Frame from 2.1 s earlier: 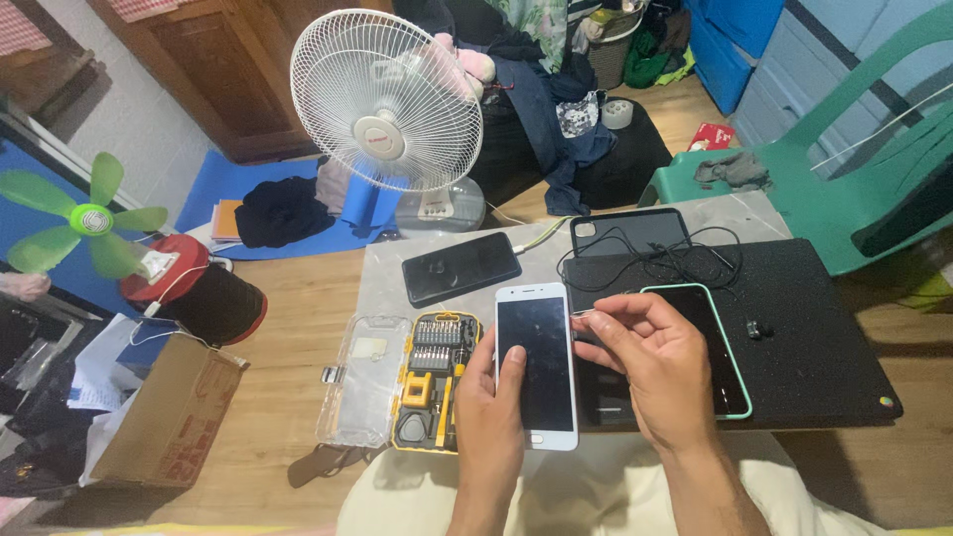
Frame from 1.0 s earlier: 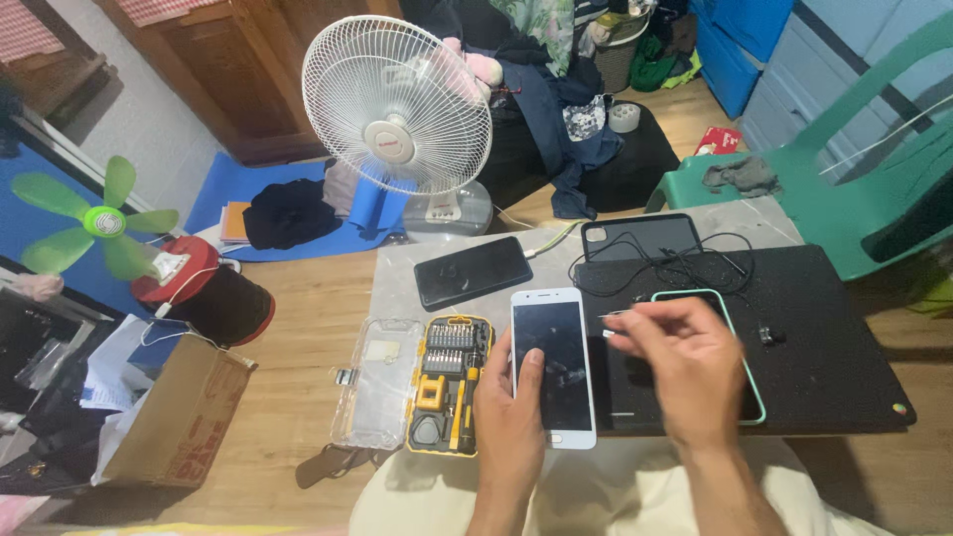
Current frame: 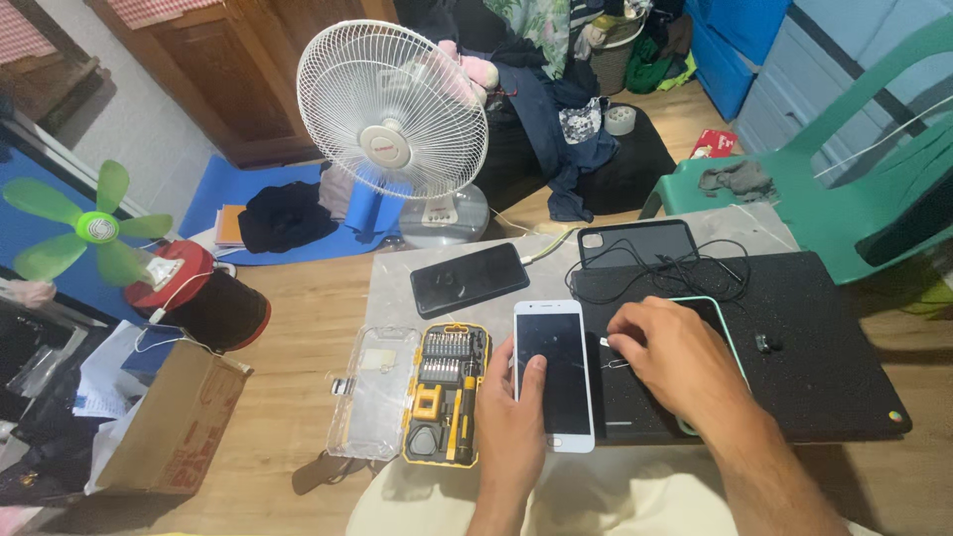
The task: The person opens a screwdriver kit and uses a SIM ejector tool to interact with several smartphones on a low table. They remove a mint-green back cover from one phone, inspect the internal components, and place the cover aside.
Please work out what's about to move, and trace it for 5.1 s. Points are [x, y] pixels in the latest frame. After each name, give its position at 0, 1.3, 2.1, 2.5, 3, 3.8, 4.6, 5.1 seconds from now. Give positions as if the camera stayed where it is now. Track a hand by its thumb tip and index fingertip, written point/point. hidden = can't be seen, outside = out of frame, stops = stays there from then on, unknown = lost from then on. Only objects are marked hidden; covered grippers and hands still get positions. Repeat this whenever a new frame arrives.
small white SIM tray: [605, 341] hidden [579, 315] [574, 321] [580, 321] [584, 321] [587, 325] hidden
left hand: [540, 360]/[529, 337] [526, 362]/[517, 339] [520, 359]/[517, 334] [522, 358]/[518, 336] [531, 360]/[528, 336] [536, 361]/[526, 329] [543, 364]/[535, 337] [545, 363]/[531, 333]
right hand: [616, 341]/[620, 335] [590, 343]/[583, 337] [588, 317]/[580, 313] [582, 314]/[574, 314] [586, 317]/[580, 316] [590, 323]/[583, 319] [592, 326]/[588, 322] [596, 316]/[592, 312]

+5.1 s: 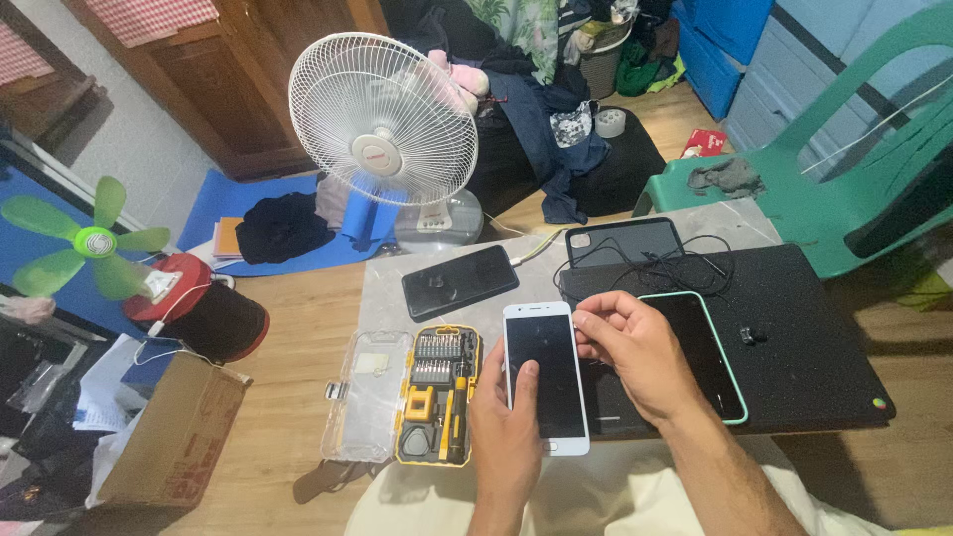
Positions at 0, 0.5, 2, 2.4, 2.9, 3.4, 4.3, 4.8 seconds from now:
white smartphone: [545, 378] [545, 377] [549, 379] [548, 379] [543, 379] [534, 360] stops
left hand: [531, 363]/[519, 334] [533, 363]/[518, 332] [535, 363]/[520, 335] [533, 364]/[517, 336] [528, 361]/[517, 331] [519, 350]/[502, 326] [530, 351]/[495, 326] [532, 354]/[495, 331]
right hand: [581, 315]/[578, 312] [582, 319]/[576, 315] [590, 320]/[582, 315] [586, 320]/[581, 316] [589, 317]/[567, 312] [562, 346]/[576, 308] [606, 346]/[613, 308] [618, 348]/[625, 312]

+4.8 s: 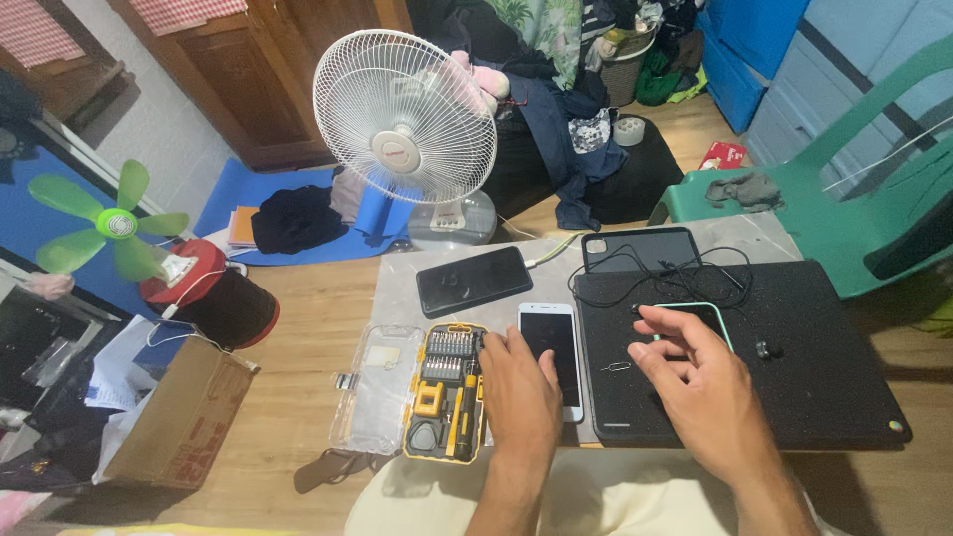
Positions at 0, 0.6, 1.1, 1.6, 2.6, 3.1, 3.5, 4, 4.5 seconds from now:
white charging cable: [545, 258] [545, 258] [545, 264] [539, 265] [533, 253] [532, 243] [535, 241] [540, 239] [573, 223]
left hand: [547, 353]/[511, 327] [529, 307]/[507, 254] [521, 303]/[500, 255] [521, 314]/[502, 261] [508, 302]/[496, 247] [510, 295]/[500, 234] [510, 298]/[504, 229] [511, 297]/[501, 232] [504, 296]/[494, 233]
right hand: [637, 350]/[644, 314] [565, 287]/[565, 257] [540, 270]/[538, 260] [532, 272]/[533, 261] [529, 263]/[531, 250] [534, 264]/[530, 250] [536, 263]/[540, 253] [543, 254]/[544, 245] [575, 229]/[567, 215]

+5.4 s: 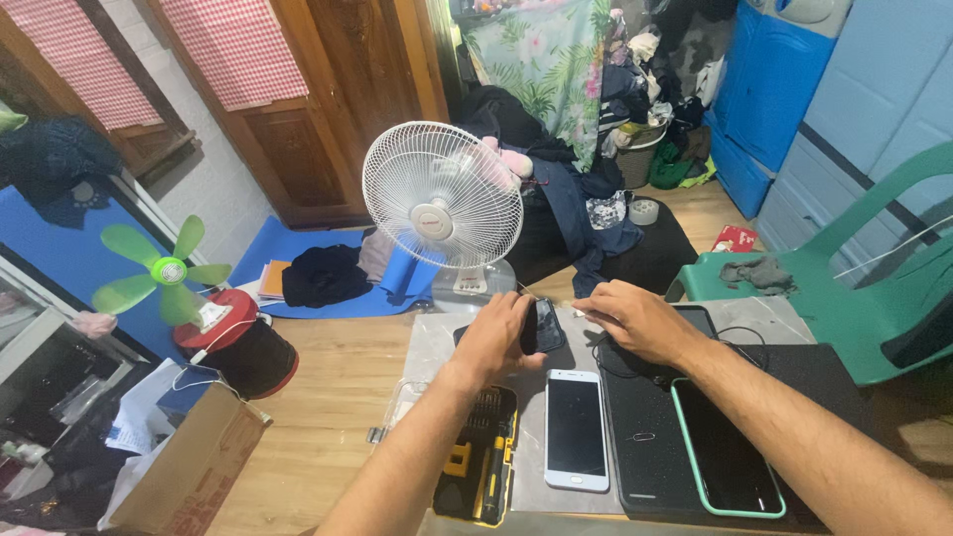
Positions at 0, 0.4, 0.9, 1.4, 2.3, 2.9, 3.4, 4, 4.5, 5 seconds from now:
left hand: [540, 363]/[528, 298] [540, 363]/[530, 299] [542, 364]/[535, 299] [542, 366]/[534, 299] [542, 363]/[536, 304] [544, 366]/[538, 305] [544, 367]/[536, 309] [542, 371]/[534, 312] [539, 372]/[513, 317] [538, 371]/[514, 316]
right hand: [593, 322]/[577, 303] [586, 319]/[577, 301] [580, 326]/[575, 314] [581, 330]/[571, 318] [579, 332]/[572, 319] stops

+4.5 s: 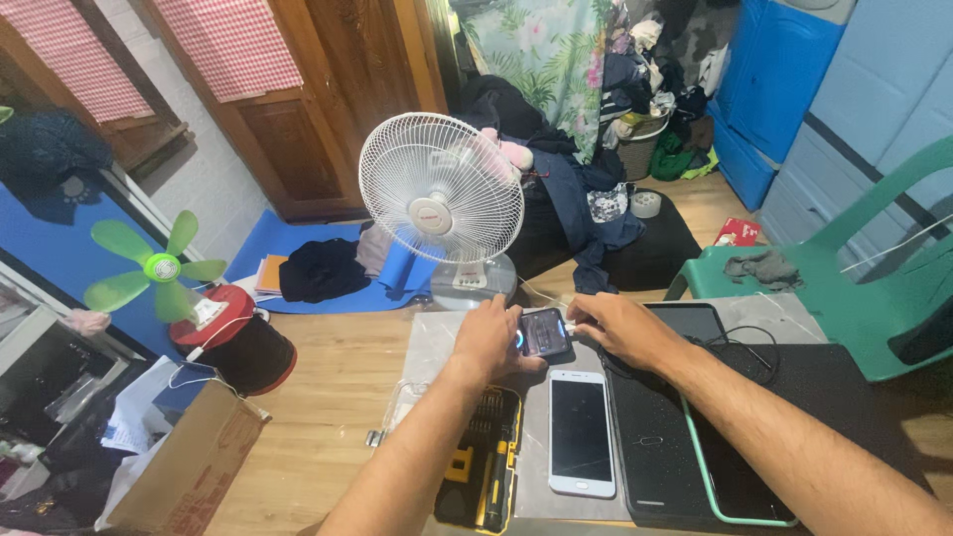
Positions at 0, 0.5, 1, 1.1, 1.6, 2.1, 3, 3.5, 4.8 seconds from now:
white charging cable: [578, 328] [578, 327] [580, 327] [580, 327] [579, 329] [581, 330] [602, 331] stops
left hand: [540, 371]/[513, 314] [539, 370]/[514, 314] [539, 370]/[518, 310] [540, 371]/[519, 310] [540, 374]/[520, 314] [536, 370]/[516, 321] [609, 456]/[586, 392] [640, 467]/[619, 405] [617, 463]/[599, 405]
right hand: [575, 332]/[574, 317] [576, 331]/[575, 315] [576, 333]/[575, 315] [576, 332]/[575, 315] [578, 334]/[575, 316] [582, 333]/[579, 311] [640, 481]/[654, 415] [698, 505]/[714, 432] [728, 489]/[771, 424]

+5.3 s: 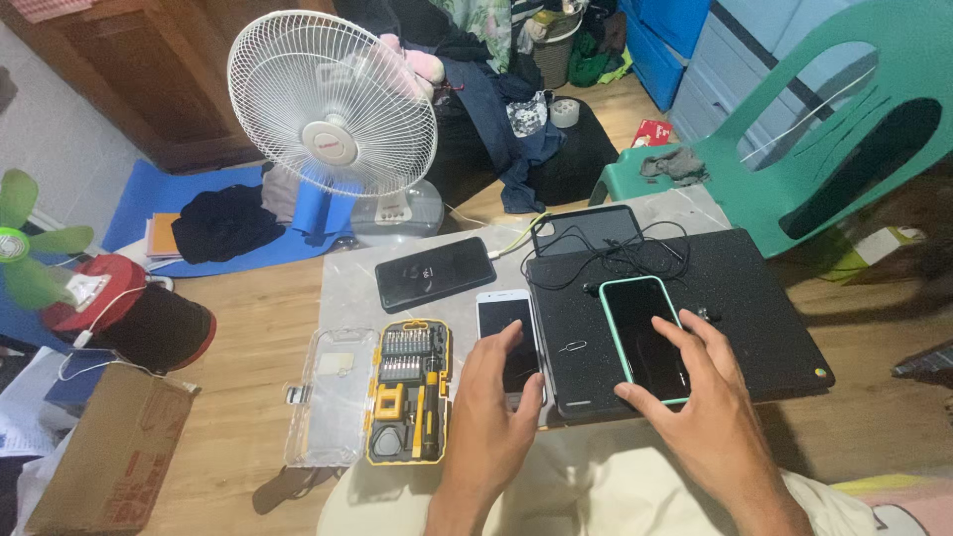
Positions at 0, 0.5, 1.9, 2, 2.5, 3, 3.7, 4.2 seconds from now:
phone with mint-green cover: [648, 339] [650, 339] [644, 337] [644, 338] [649, 335] [642, 331] [566, 334] [576, 331]
left hand: [537, 381]/[515, 325] [540, 382]/[519, 327] [568, 394]/[551, 336] [569, 398]/[551, 338] [614, 396]/[596, 337] [614, 355]/[614, 333] [524, 329]/[552, 315] [535, 341]/[557, 319]
right hand: [621, 391]/[660, 318] [618, 392]/[658, 317] [613, 370]/[668, 300] [615, 371]/[669, 301] [631, 360]/[675, 291] [622, 358]/[674, 286] [603, 358]/[616, 312] [624, 358]/[623, 325]

